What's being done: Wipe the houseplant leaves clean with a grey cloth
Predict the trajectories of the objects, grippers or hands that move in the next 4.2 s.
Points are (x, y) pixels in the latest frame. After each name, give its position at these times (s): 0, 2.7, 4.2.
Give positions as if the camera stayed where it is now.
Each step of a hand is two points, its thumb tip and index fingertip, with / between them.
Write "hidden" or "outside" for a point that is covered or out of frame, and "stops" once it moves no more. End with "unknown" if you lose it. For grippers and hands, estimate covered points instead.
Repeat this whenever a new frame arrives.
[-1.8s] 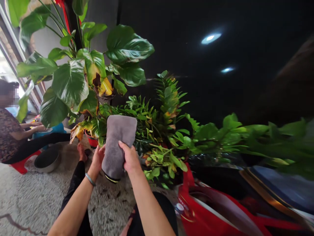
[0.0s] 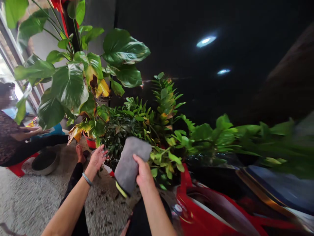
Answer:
grey cloth: (130, 164) (111, 168) (127, 158)
left hand: (101, 147)/(104, 146) (99, 158)/(101, 154) (127, 155)/(128, 153)
right hand: (133, 155)/(134, 155) (109, 170)/(110, 165) (130, 160)/(131, 165)

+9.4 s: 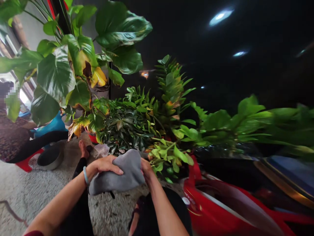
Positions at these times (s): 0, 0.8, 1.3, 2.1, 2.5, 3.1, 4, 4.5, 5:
grey cloth: (120, 174) (114, 130) (109, 139) (97, 150) (98, 159) (99, 173) (99, 176) (98, 166) (102, 149)
left hand: (123, 170)/(125, 167) (111, 134)/(113, 131) (106, 140)/(108, 137) (98, 140)/(98, 140) unknown

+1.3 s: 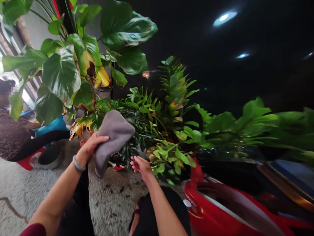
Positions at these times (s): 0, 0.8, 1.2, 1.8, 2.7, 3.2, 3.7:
grey cloth: (112, 139) (99, 151) (100, 159) (101, 174) (101, 176) (100, 167) (104, 149)
left hand: (109, 141)/(111, 138) (100, 140)/(100, 140) unknown

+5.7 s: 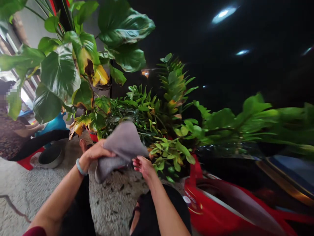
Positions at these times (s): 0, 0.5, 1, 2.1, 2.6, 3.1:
grey cloth: (119, 149) (112, 160) (98, 178) (96, 156) (103, 188) (113, 191)
left hand: (115, 156)/(116, 151) (109, 163)/(111, 156) (104, 170)/(105, 167) (100, 152)/(99, 150) (107, 180)/(108, 178) (109, 171)/(114, 175)
right hand: (136, 155)/(134, 158) (135, 156)/(133, 157) (134, 156)/(133, 157) (134, 156)/(132, 158) (135, 158)/(132, 159) (104, 194)/(105, 191)

